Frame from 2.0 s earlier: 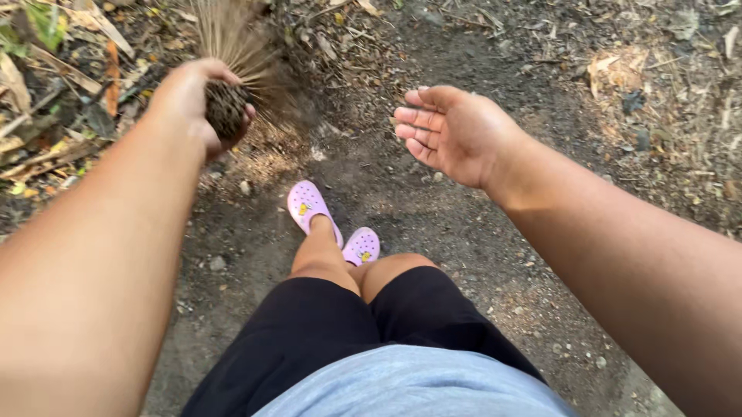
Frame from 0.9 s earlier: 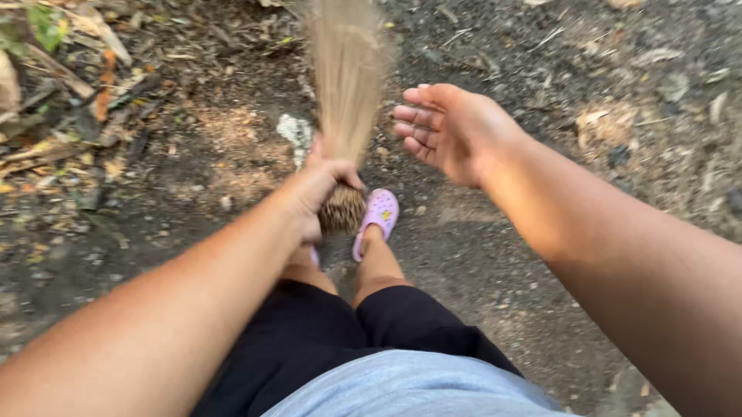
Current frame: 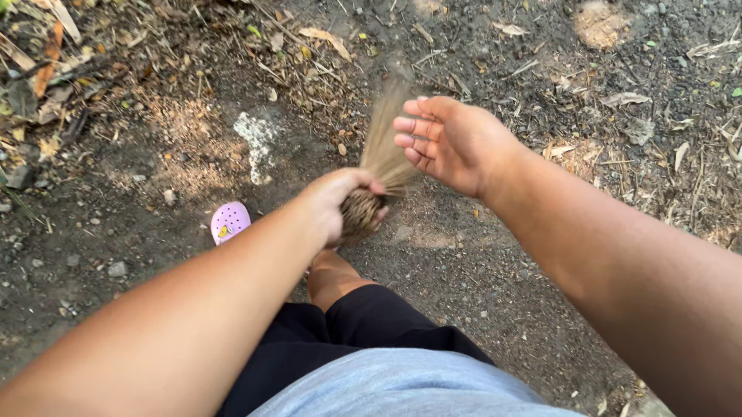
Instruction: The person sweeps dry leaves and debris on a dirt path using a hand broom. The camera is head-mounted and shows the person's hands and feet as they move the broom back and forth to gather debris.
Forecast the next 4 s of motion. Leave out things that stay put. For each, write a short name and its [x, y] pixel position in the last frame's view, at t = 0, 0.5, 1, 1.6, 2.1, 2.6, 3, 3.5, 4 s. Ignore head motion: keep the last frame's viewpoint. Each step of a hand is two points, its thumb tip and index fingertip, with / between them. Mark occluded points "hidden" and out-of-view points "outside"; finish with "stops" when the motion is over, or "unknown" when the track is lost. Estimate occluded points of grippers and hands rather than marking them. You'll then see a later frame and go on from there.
brown stick hand broom: [378, 168] [222, 63] [198, 153] [351, 163] [179, 29] [379, 142] outside [352, 105] outside
left hand: [382, 188]/[383, 188] [262, 98]/[219, 62] [225, 165]/[225, 169] [370, 178]/[363, 163] [234, 48]/[209, 53] [388, 153]/[390, 159] outside [352, 107]/[353, 117] outside
right hand: [421, 100]/[407, 109] [410, 100]/[396, 108] [305, 69]/[295, 81] [285, 56]/[275, 69] [326, 51]/[312, 65] [357, 9]/[344, 20] outside outside outside

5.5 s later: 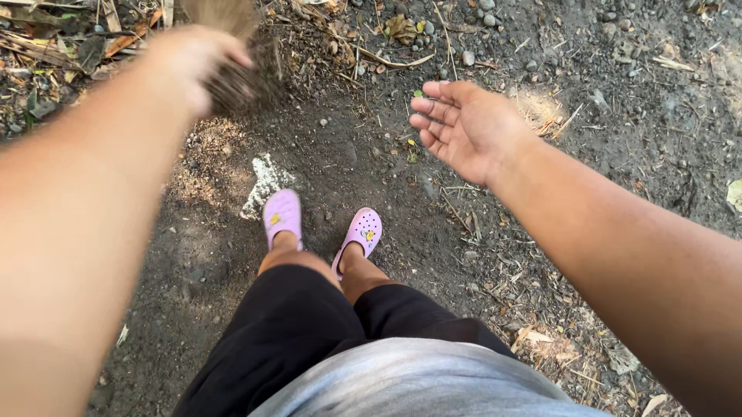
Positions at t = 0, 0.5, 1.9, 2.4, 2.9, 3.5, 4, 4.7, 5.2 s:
brown stick hand broom: [232, 52] [359, 105] outside outside outside outside outside outside outside
left hand: [242, 58]/[232, 47] [356, 92]/[354, 101] outside outside outside outside outside outside outside
right hand: [446, 88]/[426, 90] [446, 27]/[426, 32] outside outside outside outside outside outside outside

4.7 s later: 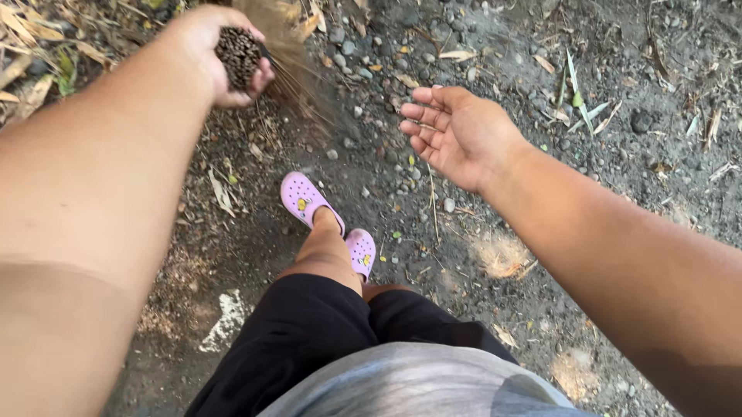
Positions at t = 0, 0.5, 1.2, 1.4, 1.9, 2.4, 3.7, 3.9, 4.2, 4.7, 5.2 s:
brown stick hand broom: [269, 58] [296, 106] outside [249, 26] outside outside outside outside outside [158, 284] outside
left hand: [255, 33]/[257, 46] [275, 113]/[281, 120] [297, 30]/[298, 26] outside/[226, 6] outside outside outside outside outside [183, 227]/[188, 231] [134, 21]/[131, 25]
right hand: [438, 92]/[418, 96] [382, 8]/[364, 17] outside outside outside outside outside outside outside outside outside

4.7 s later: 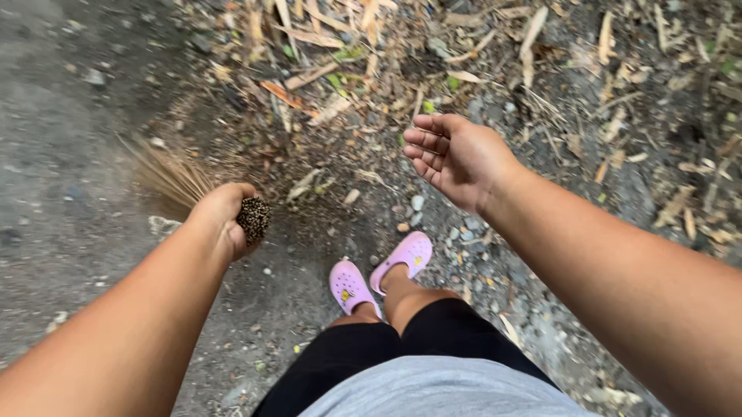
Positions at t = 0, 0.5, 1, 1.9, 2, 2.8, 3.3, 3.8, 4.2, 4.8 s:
brown stick hand broom: [203, 191] [400, 99] [265, 216] [402, 202] [446, 164] [481, 145] [352, 212] [343, 176] [460, 140] [388, 175]
left hand: [259, 190]/[257, 195] [392, 136]/[390, 132] [306, 228]/[305, 230] [460, 202]/[456, 202] [485, 184]/[481, 187] [501, 190]/[494, 185] [402, 225]/[389, 222] [377, 215]/[335, 176] [477, 198]/[461, 164] [442, 179]/[441, 181]
right hand: [437, 119]/[418, 121] [445, 130]/[426, 134] [442, 118]/[425, 125] [528, 126]/[506, 135] [529, 127]/[506, 136] [524, 122]/[505, 132] [501, 119]/[482, 130] [498, 110]/[480, 121] [521, 98]/[503, 109] [503, 63]/[481, 76]

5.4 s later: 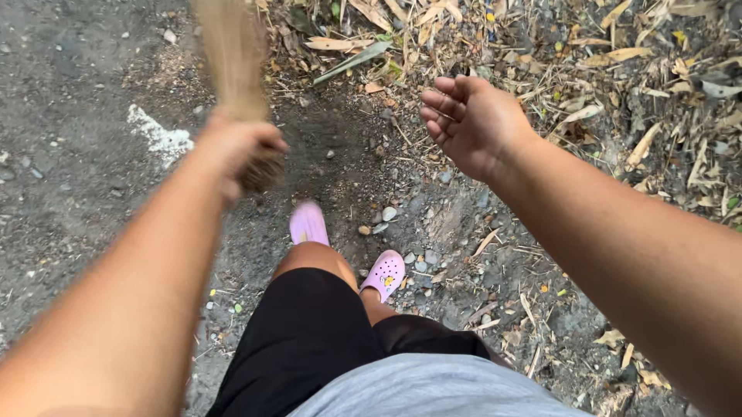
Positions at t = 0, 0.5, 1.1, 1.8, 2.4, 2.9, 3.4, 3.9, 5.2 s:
brown stick hand broom: [241, 93] [367, 59] [268, 25] outside outside outside outside outside outside
left hand: [275, 142]/[264, 127] [351, 118]/[360, 99] [314, 67]/[313, 69] [220, 24]/[209, 18] outside [391, 13]/[396, 12] outside outside outside
right hand: [464, 80]/[438, 85] [438, 30]/[416, 36] outside/[392, 1] [414, 8]/[392, 11] outside outside outside outside outside

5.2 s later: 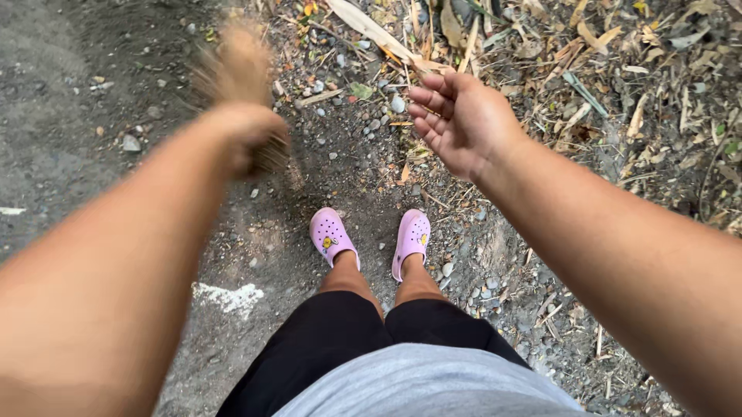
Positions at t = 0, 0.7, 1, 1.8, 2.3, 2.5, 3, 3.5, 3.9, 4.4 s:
brown stick hand broom: [248, 95] [190, 48] [378, 52] outside outside outside outside outside outside outside
left hand: [295, 139]/[285, 128] [245, 101]/[236, 70] [365, 103]/[375, 77] [396, 26]/[407, 10] outside outside outside outside outside outside
right hand: [449, 74]/[425, 84] [439, 64]/[413, 71] [447, 48]/[421, 57] outside outside outside outside outside outside outside

